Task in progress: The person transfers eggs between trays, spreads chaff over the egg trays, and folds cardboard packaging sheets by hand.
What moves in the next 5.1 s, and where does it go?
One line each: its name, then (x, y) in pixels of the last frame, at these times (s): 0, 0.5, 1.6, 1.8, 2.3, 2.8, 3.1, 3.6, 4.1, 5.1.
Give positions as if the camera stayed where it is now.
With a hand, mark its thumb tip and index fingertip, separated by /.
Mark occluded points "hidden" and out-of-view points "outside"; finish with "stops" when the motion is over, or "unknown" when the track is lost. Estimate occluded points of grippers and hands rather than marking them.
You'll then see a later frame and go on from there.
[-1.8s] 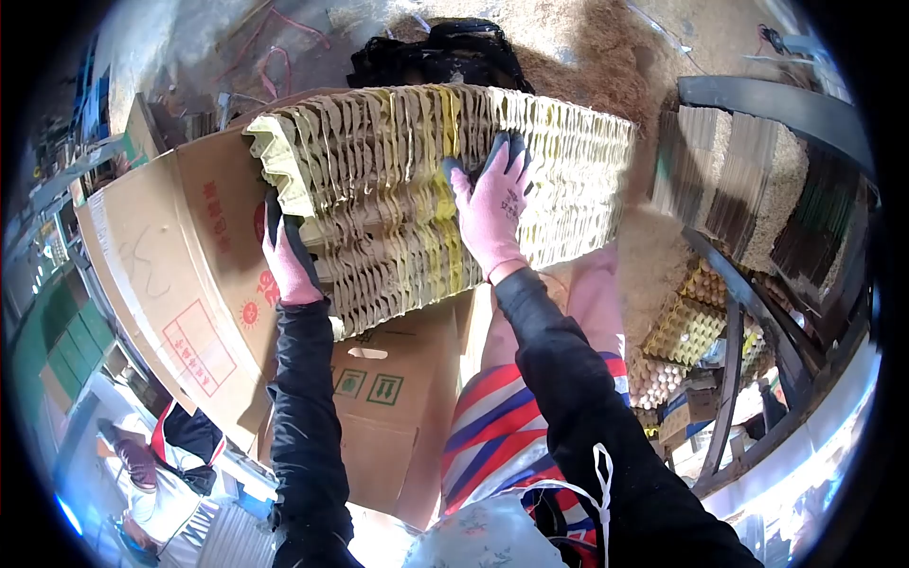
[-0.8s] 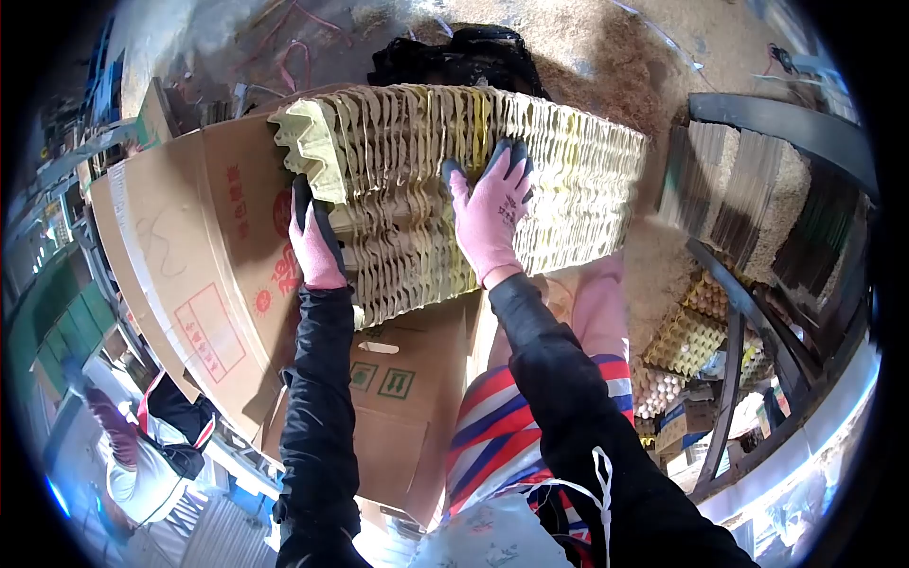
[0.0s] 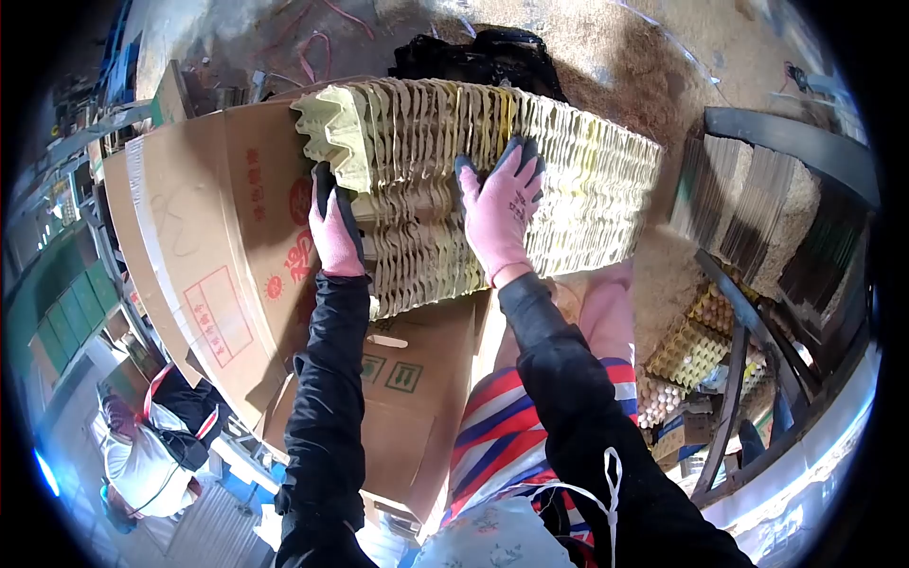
stack of yellow pulp egg trays: (472, 187) (472, 186) (465, 183) (464, 183) (472, 181) (578, 185) (686, 168) (675, 180) (650, 269) (688, 273)
cardboard box of eggs: hidden hidden hidden hidden hidden (394, 507) (394, 507) (392, 511) (382, 529) hidden
left hand: (332, 184)/(325, 164) (334, 182)/(324, 162) (332, 185)/(324, 163) (333, 185)/(324, 163) (333, 181)/(323, 162) (551, 355)/(512, 299) (375, 552)/(357, 536) (389, 513)/(392, 515) (389, 535)/(392, 531) outside
right hand: (461, 170)/(522, 150) (450, 173)/(517, 147) (407, 164)/(478, 126) (397, 159)/(462, 118) (389, 159)/(454, 118) (589, 297)/(598, 214) (759, 247)/(790, 208) (661, 387)/(687, 351) (511, 472)/(528, 453) outside

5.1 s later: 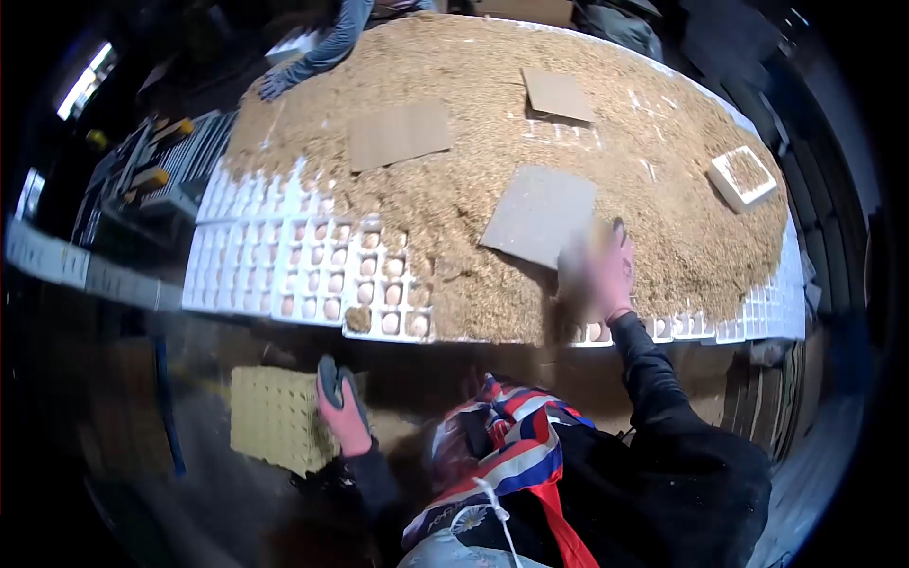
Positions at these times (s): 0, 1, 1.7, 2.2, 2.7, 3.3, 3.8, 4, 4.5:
white foam egg tray: (741, 177) (746, 168) (643, 170) (707, 215) (552, 177) (240, 95) (306, 122) (409, 160) (759, 292)
small grey cardboard sheet: (540, 216) (519, 130) stops
left hand: (342, 376)/(324, 363) (549, 156)/(540, 142) (600, 194)/(571, 183) (585, 314)/(571, 269) (525, 350)/(532, 322) (230, 195)/(226, 185) (289, 274)/(295, 245) (343, 321)/(365, 310) (515, 255)/(531, 232)
right hand: (569, 258)/(583, 239) (747, 189)/(758, 208) (650, 255)/(649, 234) (683, 263)/(697, 232) (559, 233)/(557, 202) (302, 123)/(308, 106) (340, 156)/(357, 127) (413, 216)/(437, 182) (727, 293)/(743, 294)

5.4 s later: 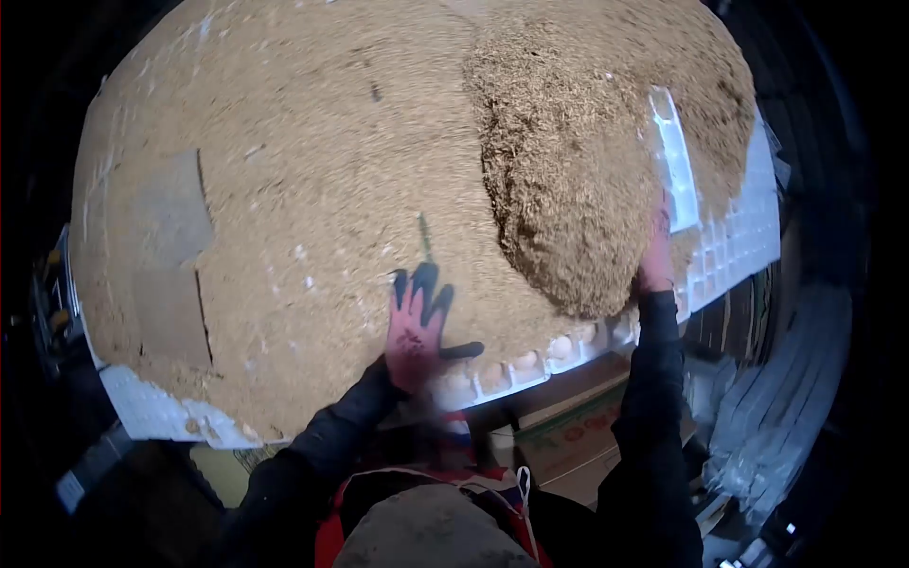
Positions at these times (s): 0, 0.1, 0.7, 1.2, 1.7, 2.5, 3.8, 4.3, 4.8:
white foam egg tray: (668, 159) (610, 153) (230, 296) (100, 320) (54, 269) (68, 327) (111, 393) (99, 405) (80, 356)
left hand: (475, 351)/(446, 283) (445, 364)/(410, 304) (147, 304)/(129, 284) (132, 398)/(113, 387) (83, 333)/(71, 327) (117, 394)/(108, 391) (129, 413)/(118, 411) (142, 446)/(134, 441) (152, 456)/(142, 448)
right hand: (642, 213)/(655, 185) (580, 231)/(588, 199) (252, 367)/(251, 357) (119, 367)/(114, 353) (70, 293)/(67, 282) (85, 336)/(78, 332) (134, 427)/(128, 419) (105, 396)/(92, 379) (85, 371)/(82, 353)

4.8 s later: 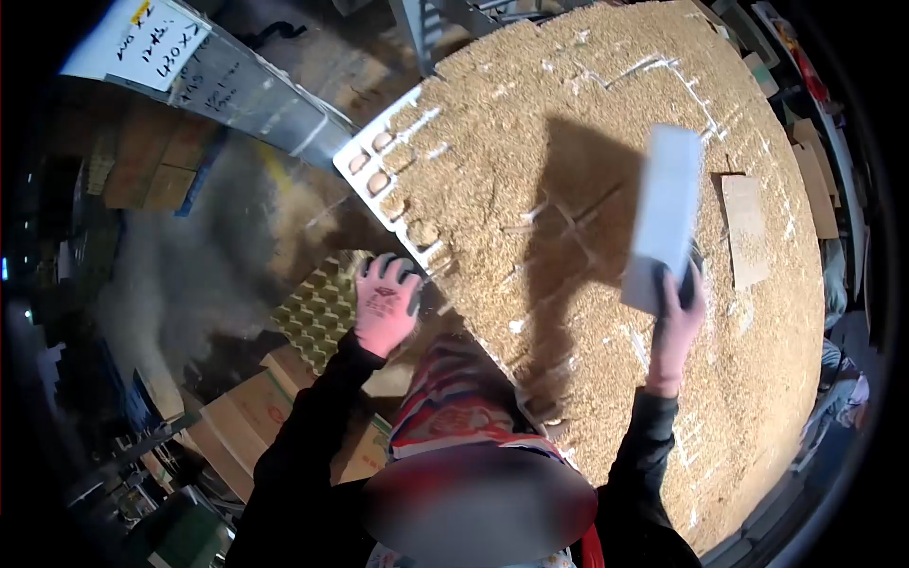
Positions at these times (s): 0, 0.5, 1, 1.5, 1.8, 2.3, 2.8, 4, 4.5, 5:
white foam egg tray: (663, 216) (554, 180) (716, 550) (745, 499) (743, 463) (586, 230) (495, 117) (717, 514) (781, 467) (747, 474)
left hand: (424, 302)/(425, 274) (391, 177)/(379, 158) (733, 433)/(752, 421) (750, 442)/(766, 423) (723, 442)/(741, 417) (464, 231)/(451, 195) (370, 189)/(343, 169) (644, 547)/(667, 534) (719, 444)/(725, 435) (688, 494)/(696, 483)
right hand: (670, 263)/(680, 242) (513, 239)/(527, 210) (714, 533)/(715, 538) (730, 498)/(737, 495) (716, 471)/(725, 466) (544, 286)/(557, 269) (510, 200)/(501, 179) (696, 536)/(700, 530) (767, 469)/(775, 462) (734, 483)/(735, 479)

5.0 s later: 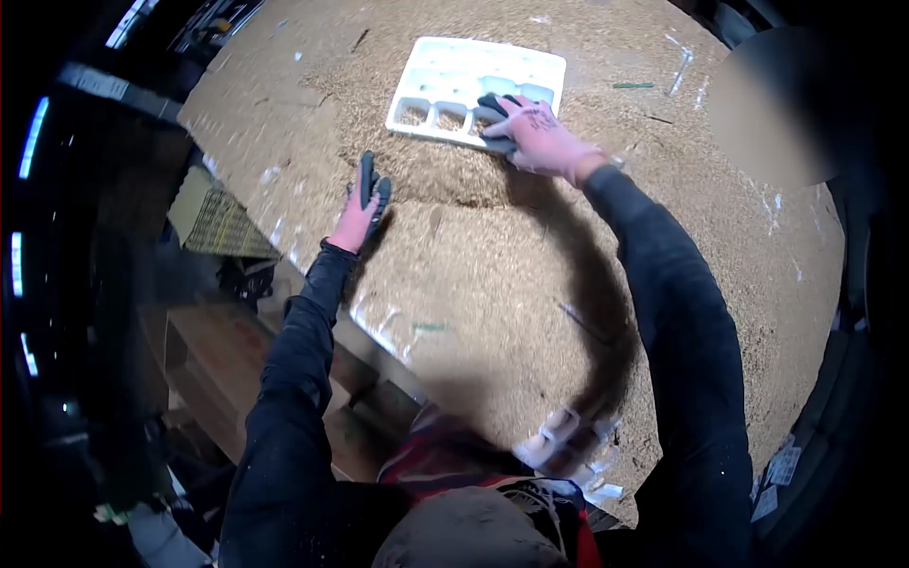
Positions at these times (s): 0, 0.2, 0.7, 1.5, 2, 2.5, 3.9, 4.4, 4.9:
white foam egg tray: (476, 94) (570, 259) (768, 437) (605, 284) (809, 401) (777, 431) (817, 421) (724, 524) (793, 447)
left hand: (383, 198)/(366, 164) (477, 372)/(452, 315) (620, 496)/(642, 473) (368, 172)/(365, 146) (513, 327)/(513, 289) (656, 329)/(653, 296) (655, 294)/(650, 267) stops
right hand: (518, 152)/(488, 134) (617, 327)/(591, 311) (734, 499)/(747, 482) (544, 368)/(535, 341) (770, 429)/(779, 413) (736, 476)/(742, 461) (802, 416)/(804, 410) (676, 537)/(688, 522) (763, 469)/(770, 454)

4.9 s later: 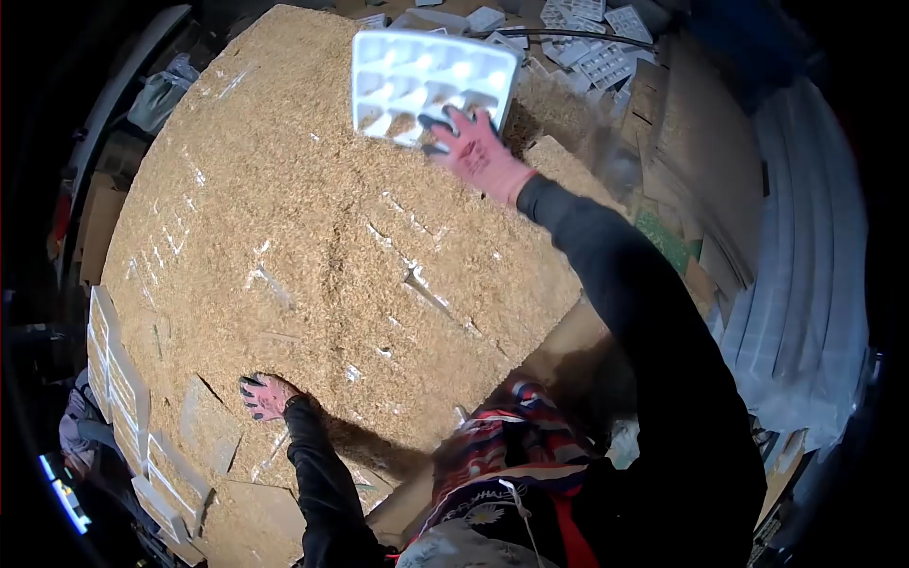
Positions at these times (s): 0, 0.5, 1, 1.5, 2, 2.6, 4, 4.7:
white foam egg tray: (433, 89) (628, 196) (493, 179) stops
bundle of large cardboard sheets: (706, 163) (706, 163) (706, 163) (712, 170) (741, 148) (715, 174) (735, 165) (716, 184)
small brown cardboard pieces: hidden hidden hidden hidden hidden hidden (703, 191) (707, 238)
left hand: (256, 375)/(241, 383) (386, 297)/(374, 267) (668, 164)/(655, 125) (641, 157)/(641, 151) (722, 106)/(720, 98) (647, 156)/(643, 154) (704, 191)/(701, 191) (686, 215)/(686, 206)
right hand: (449, 161)/(428, 152) (594, 253)/(597, 224) (553, 223)/(543, 198) (711, 217)/(704, 212) (771, 176)/(758, 167) (731, 206)/(720, 202) (757, 184)/(754, 179) (730, 257)/(734, 251)

